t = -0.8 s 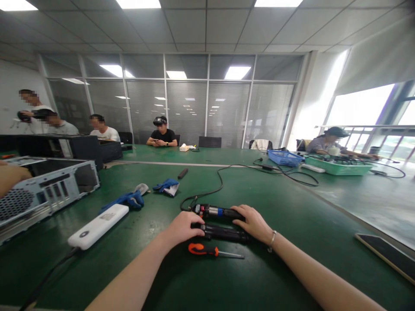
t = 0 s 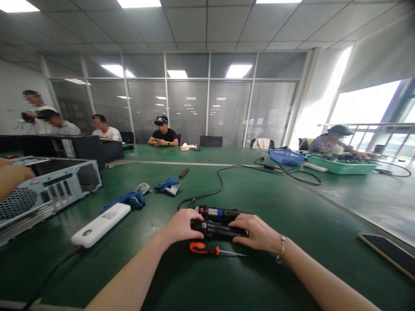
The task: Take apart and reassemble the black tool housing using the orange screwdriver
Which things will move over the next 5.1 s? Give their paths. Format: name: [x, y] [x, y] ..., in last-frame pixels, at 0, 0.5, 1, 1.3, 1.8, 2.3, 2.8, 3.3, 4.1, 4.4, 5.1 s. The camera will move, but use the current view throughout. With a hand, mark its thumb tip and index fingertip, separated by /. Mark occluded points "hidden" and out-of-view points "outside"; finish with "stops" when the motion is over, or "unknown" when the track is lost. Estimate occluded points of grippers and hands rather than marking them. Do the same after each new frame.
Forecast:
black housing cover: [219, 230] [217, 211] stops
left hand: [203, 239]/[205, 222] [202, 218]/[207, 206] [200, 216]/[205, 204] [200, 218]/[204, 206] [197, 211]/[202, 203] [197, 211]/[202, 202] [196, 207]/[202, 201] [198, 209]/[203, 204] [199, 219]/[206, 205] stops
right hand: [235, 241]/[228, 227] [232, 217]/[227, 208] stops

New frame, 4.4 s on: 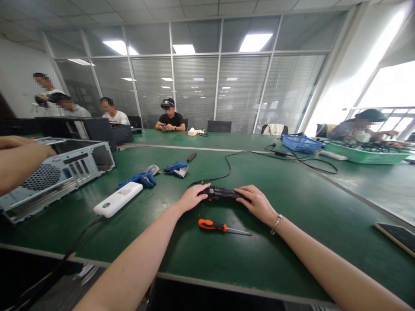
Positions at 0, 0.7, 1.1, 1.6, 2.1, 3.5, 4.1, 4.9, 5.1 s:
orange-handled screwdriver: [221, 227] [221, 227] [221, 227] [221, 227] [221, 227] [221, 227] [221, 227] [210, 212] [213, 207]
black housing cover: [222, 192] [223, 193] [223, 193] [223, 193] [225, 195] [225, 196] [225, 196] [223, 195] [216, 197]
corded black electric driver body: [232, 196] [232, 197] [233, 197] [232, 196] [234, 197] [234, 198] [234, 199] [240, 199] [245, 198]
left hand: [207, 196]/[212, 185] [207, 196]/[212, 186] [208, 195]/[212, 187] [208, 193]/[212, 187] [209, 194]/[213, 187] [209, 199]/[215, 189] [210, 201]/[215, 190] stops
right hand: [239, 198]/[233, 190] [240, 198]/[235, 191] [240, 198]/[235, 191] [239, 198]/[232, 189] [241, 199]/[235, 190] [241, 200]/[237, 193] [241, 202]/[236, 194] [217, 213]/[207, 202] [222, 207]/[210, 191]

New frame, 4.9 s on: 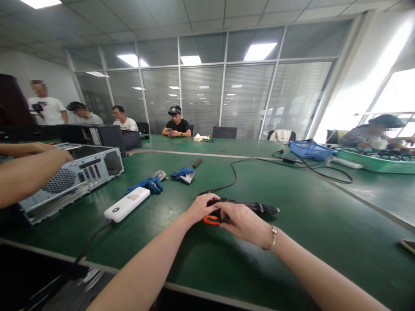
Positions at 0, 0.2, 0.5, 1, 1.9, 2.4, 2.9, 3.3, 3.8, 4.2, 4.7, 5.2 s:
orange-handled screwdriver: [217, 220] [219, 215] [219, 216] [220, 218] [237, 196] [235, 198] [233, 199] [232, 197] [232, 197] [231, 198] [228, 201] [228, 204]
black housing cover: [230, 203] [223, 205] [232, 203] [236, 202] [225, 204] [224, 204] stops
corded black electric driver body: [248, 207] [253, 207] [243, 205] [246, 204] [259, 206] stops
right hand: [224, 222]/[214, 210] [229, 216]/[217, 199] [219, 223]/[213, 222] [226, 219]/[224, 216] [241, 203]/[242, 183] [239, 204]/[239, 185] [238, 205]/[234, 186] [238, 203]/[233, 187] [238, 203]/[231, 188] [236, 204]/[232, 187] [233, 206]/[229, 190] [232, 208]/[227, 193]

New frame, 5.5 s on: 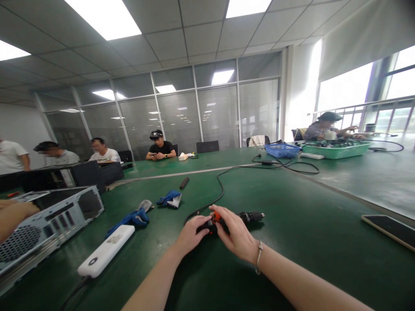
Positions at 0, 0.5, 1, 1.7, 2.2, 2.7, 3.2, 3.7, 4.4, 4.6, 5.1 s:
orange-handled screwdriver: [216, 218] [218, 217] [217, 212] [218, 194] [217, 196] [214, 197] [211, 202] stops
corded black electric driver body: [243, 219] [245, 219] [248, 219] [228, 224] [246, 218] [244, 218] [242, 217] stops
right hand: [219, 225]/[212, 207] [219, 222]/[213, 206] [221, 218]/[216, 202] [219, 199]/[217, 181] [217, 200]/[214, 182] [214, 203]/[211, 185] [211, 207]/[205, 193] stops

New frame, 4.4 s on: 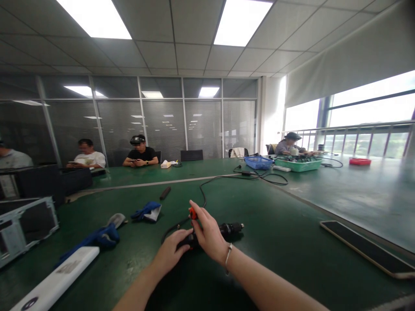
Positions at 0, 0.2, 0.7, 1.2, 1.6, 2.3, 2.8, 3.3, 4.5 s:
orange-handled screwdriver: [193, 215] [194, 216] [193, 217] [194, 216] [190, 220] [171, 224] [172, 231] stops
black housing cover: [193, 238] [194, 238] [194, 239] [196, 237] [192, 239] [208, 234] [209, 233] stops
left hand: [188, 246]/[195, 232] [187, 247]/[195, 232] [188, 247]/[195, 232] [188, 248]/[188, 222] [187, 251]/[187, 241] [182, 247]/[181, 248] [181, 246]/[182, 248] [182, 246]/[181, 248] [181, 246]/[183, 245]
right hand: [195, 221]/[190, 202] [195, 222]/[189, 204] [195, 222]/[189, 204] [196, 221]/[190, 205] [193, 225]/[190, 208] [175, 231]/[165, 216] [174, 234]/[167, 216] [176, 231]/[167, 216] [174, 233]/[167, 213]

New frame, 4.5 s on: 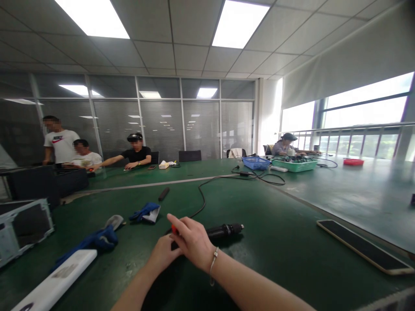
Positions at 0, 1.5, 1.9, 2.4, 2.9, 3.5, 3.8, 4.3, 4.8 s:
orange-handled screwdriver: [174, 230] [175, 230] [176, 232] [175, 234] [175, 229] [205, 217] [198, 225] stops
black housing cover: [211, 232] [215, 237] [215, 236] [212, 237] [211, 234] [202, 238] [197, 240] stops
corded black electric driver body: [218, 232] [221, 236] [221, 236] [218, 237] [217, 235] [212, 239] [207, 240] stops
left hand: [181, 247]/[183, 246] [186, 252]/[186, 246] [186, 252]/[185, 249] [184, 251]/[185, 248] [184, 246]/[188, 243] [188, 249]/[191, 233] stops
right hand: [175, 234]/[168, 214] [174, 235]/[167, 216] [177, 235]/[167, 217] [176, 237]/[164, 223] [180, 234]/[167, 217] [206, 222]/[202, 204] [201, 230]/[192, 215] stops

